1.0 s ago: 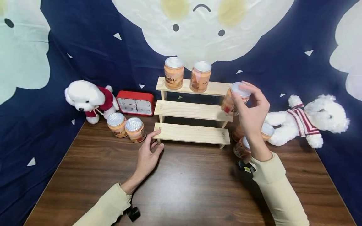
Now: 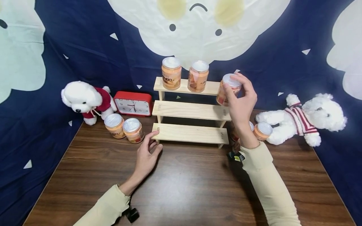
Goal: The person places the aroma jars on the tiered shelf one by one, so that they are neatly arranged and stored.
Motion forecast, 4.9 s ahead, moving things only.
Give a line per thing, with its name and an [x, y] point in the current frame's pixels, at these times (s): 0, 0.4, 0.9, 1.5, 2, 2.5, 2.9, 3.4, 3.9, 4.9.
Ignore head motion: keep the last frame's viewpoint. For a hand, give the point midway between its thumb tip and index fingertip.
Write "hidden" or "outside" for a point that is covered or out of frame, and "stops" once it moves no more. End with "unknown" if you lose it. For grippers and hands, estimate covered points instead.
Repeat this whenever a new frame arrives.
orange aroma jar with silver lid: [228, 90] [226, 84] [225, 82] [224, 80] stops
right hand: [224, 79] [223, 74] [224, 73] [223, 74] [222, 73] [230, 77] [233, 86] [243, 103] [251, 122] [250, 142]

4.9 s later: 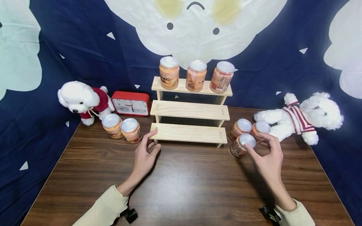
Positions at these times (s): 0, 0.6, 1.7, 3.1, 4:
orange aroma jar with silver lid: [242, 146] [242, 145] [242, 145] [240, 141] [217, 124]
right hand: [249, 141] [241, 146] [240, 146] [240, 143] [215, 125]

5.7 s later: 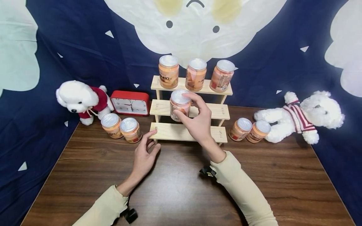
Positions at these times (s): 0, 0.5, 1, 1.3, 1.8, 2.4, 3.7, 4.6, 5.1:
orange aroma jar with silver lid: [180, 105] [175, 104] [172, 102] [172, 102] [168, 98] stops
right hand: [174, 103] [169, 101] [167, 99] [169, 99] [166, 96] [166, 96] [186, 101] [223, 110] [234, 116]

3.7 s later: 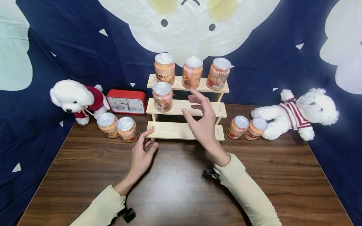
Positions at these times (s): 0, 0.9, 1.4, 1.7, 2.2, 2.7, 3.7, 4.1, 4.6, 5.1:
right hand: [183, 99] [219, 108] [231, 114] [236, 115] [241, 120] [239, 120] [234, 124] [233, 125] [234, 124] [237, 122]

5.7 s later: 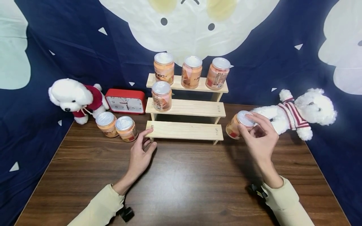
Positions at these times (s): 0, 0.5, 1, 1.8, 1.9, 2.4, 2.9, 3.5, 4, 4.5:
orange aroma jar with silver lid: [239, 125] [229, 122] [216, 118] [200, 109] [199, 109] [193, 104] [191, 100] stops
right hand: [240, 121] [228, 118] [215, 113] [196, 104] [195, 102] [188, 98] [186, 97] [186, 96] [186, 96] [189, 97]

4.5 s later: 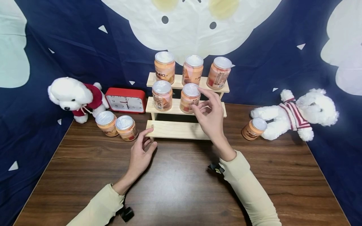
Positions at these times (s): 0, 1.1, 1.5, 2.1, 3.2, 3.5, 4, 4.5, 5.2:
orange aroma jar with silver lid: [254, 129] [254, 129] [254, 129] [254, 129] [254, 129] [254, 129] [253, 129] [251, 130] [247, 126]
right hand: [190, 97] [230, 104] [244, 108] [252, 113] [255, 120] [254, 122] [252, 123] [250, 122] [249, 119]

